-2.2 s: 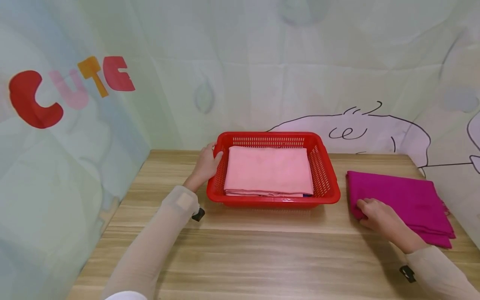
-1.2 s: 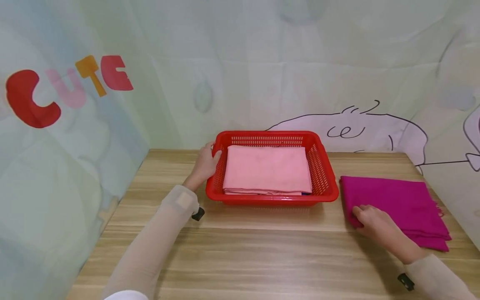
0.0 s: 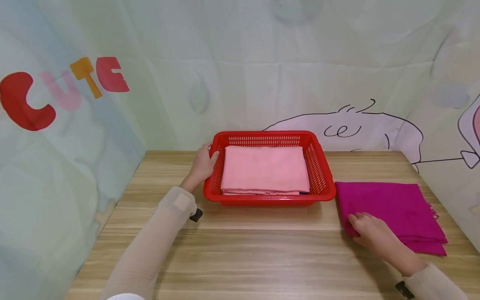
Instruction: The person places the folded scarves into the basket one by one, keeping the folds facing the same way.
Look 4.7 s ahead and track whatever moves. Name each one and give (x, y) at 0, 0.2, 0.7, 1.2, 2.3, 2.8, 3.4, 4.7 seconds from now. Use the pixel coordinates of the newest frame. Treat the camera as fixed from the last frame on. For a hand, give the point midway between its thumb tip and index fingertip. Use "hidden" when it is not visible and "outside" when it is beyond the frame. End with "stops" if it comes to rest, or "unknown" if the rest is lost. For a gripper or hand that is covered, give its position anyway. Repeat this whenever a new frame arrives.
folded magenta scarf: (388, 214) (387, 216) (387, 219) (386, 223) (384, 231) (381, 235) (378, 238) (369, 246)
right hand: (342, 231) (342, 234) (343, 238) (342, 243) (339, 253) (337, 257) (331, 263) (319, 270)

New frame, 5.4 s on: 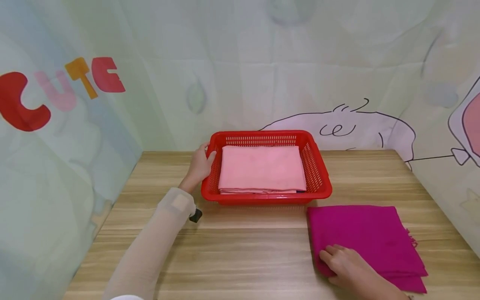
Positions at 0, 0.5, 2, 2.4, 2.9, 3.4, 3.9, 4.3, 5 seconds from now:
folded magenta scarf: (362, 244) (361, 245) (357, 246) (355, 247) (351, 249) (349, 249) (345, 251) stops
right hand: (313, 268) (312, 268) (307, 272) (306, 273) (302, 273) (300, 274) (296, 275) (294, 276) (292, 277)

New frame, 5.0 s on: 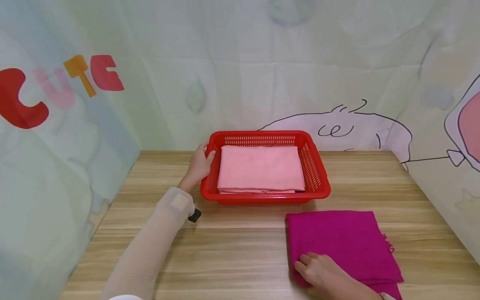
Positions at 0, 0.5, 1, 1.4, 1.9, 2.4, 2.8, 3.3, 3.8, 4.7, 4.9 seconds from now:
folded magenta scarf: (340, 251) (336, 252) (333, 252) (330, 252) (327, 253) (325, 253) (322, 254) (319, 254) (314, 255) (307, 256) (305, 257)
right hand: (290, 276) (287, 277) (285, 277) (282, 277) (279, 279) (275, 280) (272, 281) (268, 284) (262, 287) (250, 291) (248, 291)

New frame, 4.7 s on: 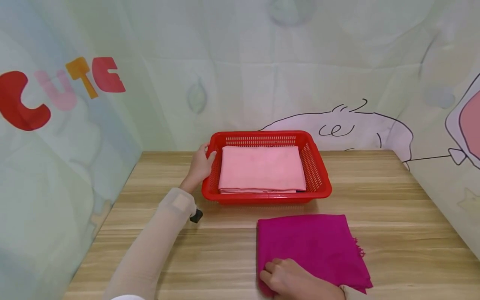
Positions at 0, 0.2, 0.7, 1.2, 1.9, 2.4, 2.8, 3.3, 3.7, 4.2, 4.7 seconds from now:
folded magenta scarf: (309, 256) (307, 257) (303, 257) (298, 258) (293, 259) (289, 259) (286, 260) (282, 260) stops
right hand: (252, 291) (250, 291) (245, 292) (241, 293) (235, 294) (231, 296) (227, 297) (222, 298) (220, 298) (225, 299) (238, 290)

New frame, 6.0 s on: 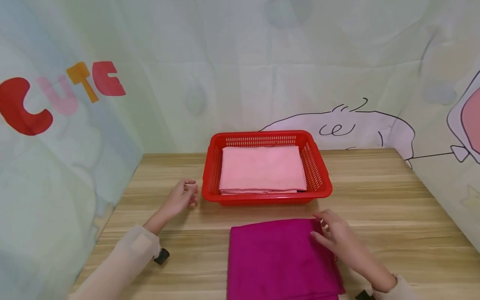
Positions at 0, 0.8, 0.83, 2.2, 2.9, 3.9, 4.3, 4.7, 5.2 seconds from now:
left hand: (188, 183) (210, 216) (211, 218) (225, 248) (230, 250) (234, 251) (234, 249) (233, 246) (230, 242)
right hand: (301, 223) (309, 237) (309, 237) (311, 245) (308, 244) (312, 248) (313, 248) (313, 246) (314, 241)

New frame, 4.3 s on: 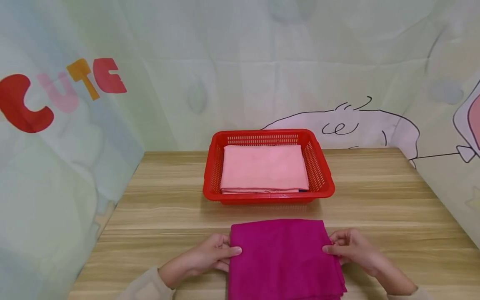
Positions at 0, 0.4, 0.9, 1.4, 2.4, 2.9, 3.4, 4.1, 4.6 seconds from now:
folded magenta scarf: (283, 259) (283, 257) (282, 254) (283, 252) (284, 237) (284, 228) (283, 219) (281, 208) (280, 200)
left hand: (235, 248) (234, 245) (231, 242) (230, 237) (229, 220) (229, 211) (227, 203) (225, 193) (225, 185)
right hand: (314, 248) (315, 246) (316, 241) (319, 237) (321, 219) (320, 211) (319, 201) (317, 190) (315, 182)

